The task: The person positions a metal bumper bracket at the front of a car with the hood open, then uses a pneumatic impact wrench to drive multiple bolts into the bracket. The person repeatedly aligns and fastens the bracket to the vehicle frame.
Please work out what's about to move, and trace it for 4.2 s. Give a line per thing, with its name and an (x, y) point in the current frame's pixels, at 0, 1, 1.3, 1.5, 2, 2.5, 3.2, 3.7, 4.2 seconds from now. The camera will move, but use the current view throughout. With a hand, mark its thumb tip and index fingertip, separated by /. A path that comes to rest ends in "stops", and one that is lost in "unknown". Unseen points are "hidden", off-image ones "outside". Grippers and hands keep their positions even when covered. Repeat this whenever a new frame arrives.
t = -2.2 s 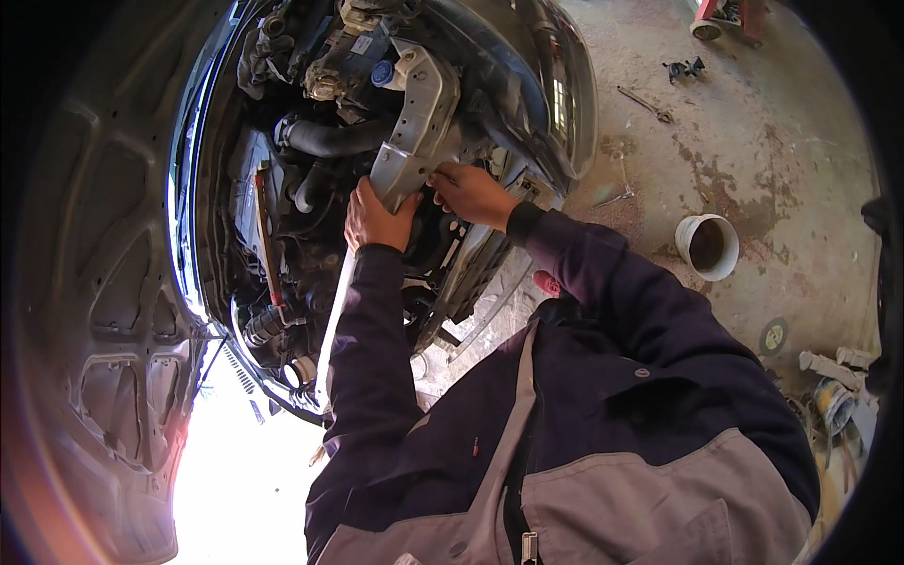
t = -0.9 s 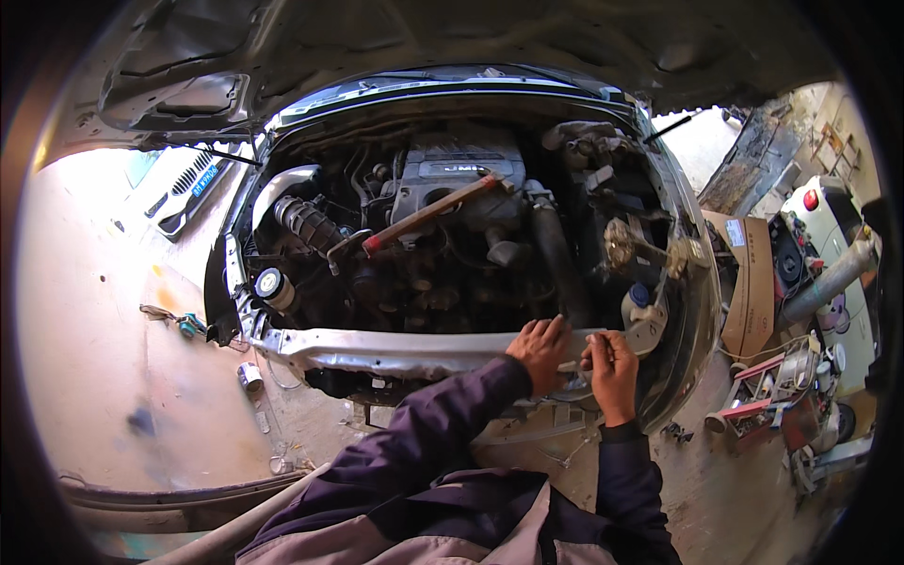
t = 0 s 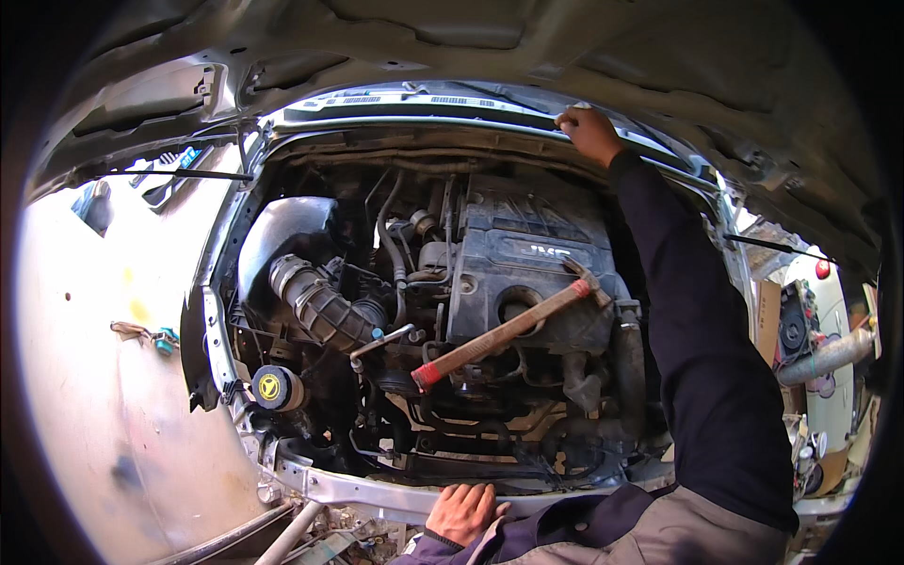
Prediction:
short dark metal pin: hidden (515, 109) (583, 191) (657, 321) (638, 518) (630, 492) (629, 493) (625, 504) (636, 496)
left hand: (505, 507)/(491, 488) (488, 510)/(491, 490) (491, 503)/(485, 485) (485, 498)/(479, 486) (517, 493)/(530, 464) (580, 484)/(599, 443) (585, 487)/(598, 446) (584, 476)/(589, 434) (589, 474)/(584, 437)
right hand: (561, 125)/(557, 124) (522, 107)/(511, 104) (601, 193)/(591, 179) (670, 336)/(668, 317) (635, 522)/(637, 516) (626, 493)/(629, 488) (626, 493)/(631, 489) (623, 505)/(625, 503) (630, 498)/(635, 497)

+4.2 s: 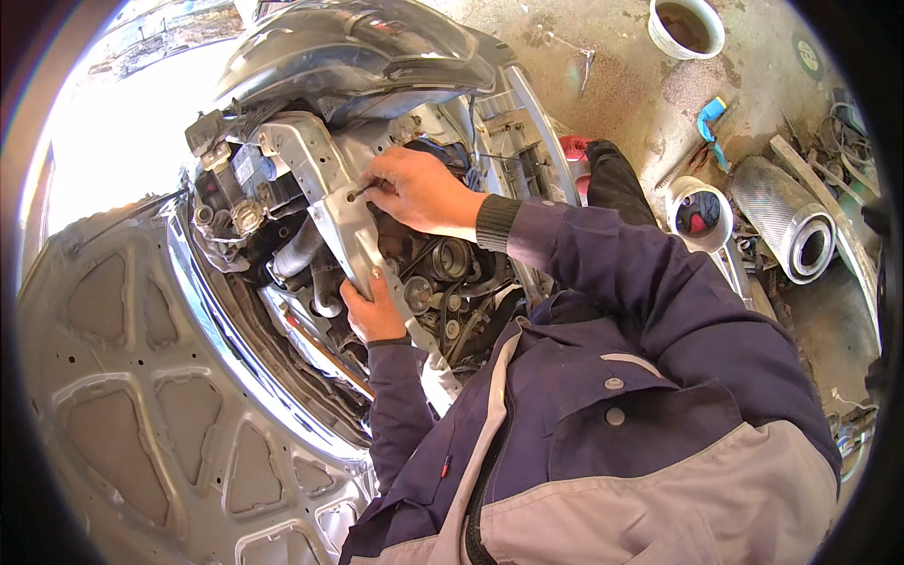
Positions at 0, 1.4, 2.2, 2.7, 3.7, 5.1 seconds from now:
short dark metal pin: (363, 189) (389, 173) hidden hidden hidden hidden
left hand: (376, 266)/(359, 274) (405, 256)/(381, 267) (414, 254)/(370, 261) (438, 347)/(439, 357) (454, 345)/(459, 359) (465, 339)/(464, 351)
right hand: (371, 196)/(369, 184) (389, 186)/(388, 174) (393, 137)/(409, 143) (269, 272)/(276, 263) (247, 328)/(244, 321) (247, 331)/(245, 324)

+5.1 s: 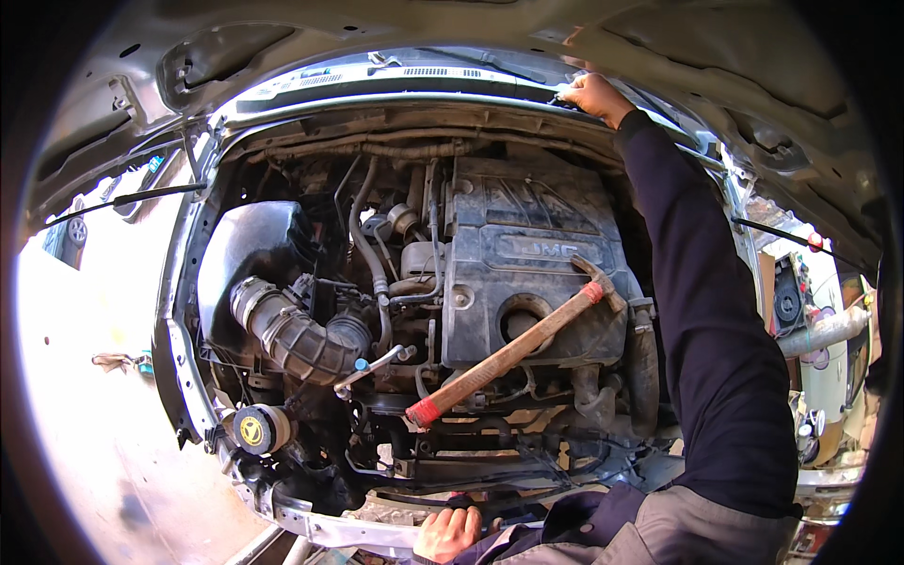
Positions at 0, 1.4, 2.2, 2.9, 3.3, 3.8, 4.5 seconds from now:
left hand: (489, 521)/(469, 513) (467, 485)/(445, 477) (470, 487)/(447, 478) (472, 489)/(449, 482) stops
right hand: (558, 97)/(566, 103) (643, 500)/(644, 494) (638, 490)/(644, 487) (642, 492)/(646, 493) (642, 494)/(644, 496) (644, 493)/(646, 496) (645, 490)/(631, 495)

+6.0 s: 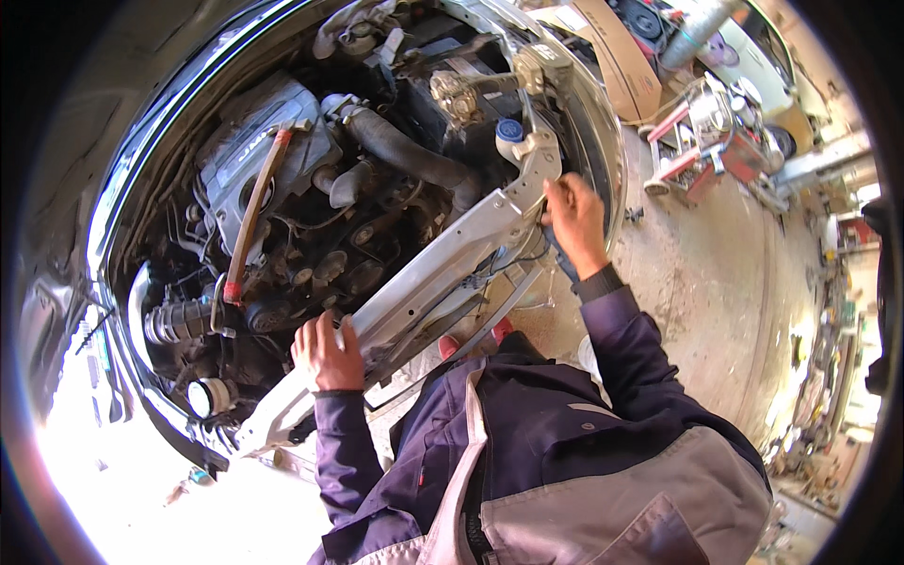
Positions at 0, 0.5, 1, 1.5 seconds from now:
dirty impact wrench: (483, 88) (475, 87) (642, 164) (550, 301)
left hand: (345, 322)/(331, 311) (392, 284)/(377, 292) (381, 279)/(374, 296) (374, 282)/(367, 298)
right hand: (544, 180)/(544, 189) (486, 92)/(478, 80) (622, 182)/(614, 158) (537, 320)/(532, 302)

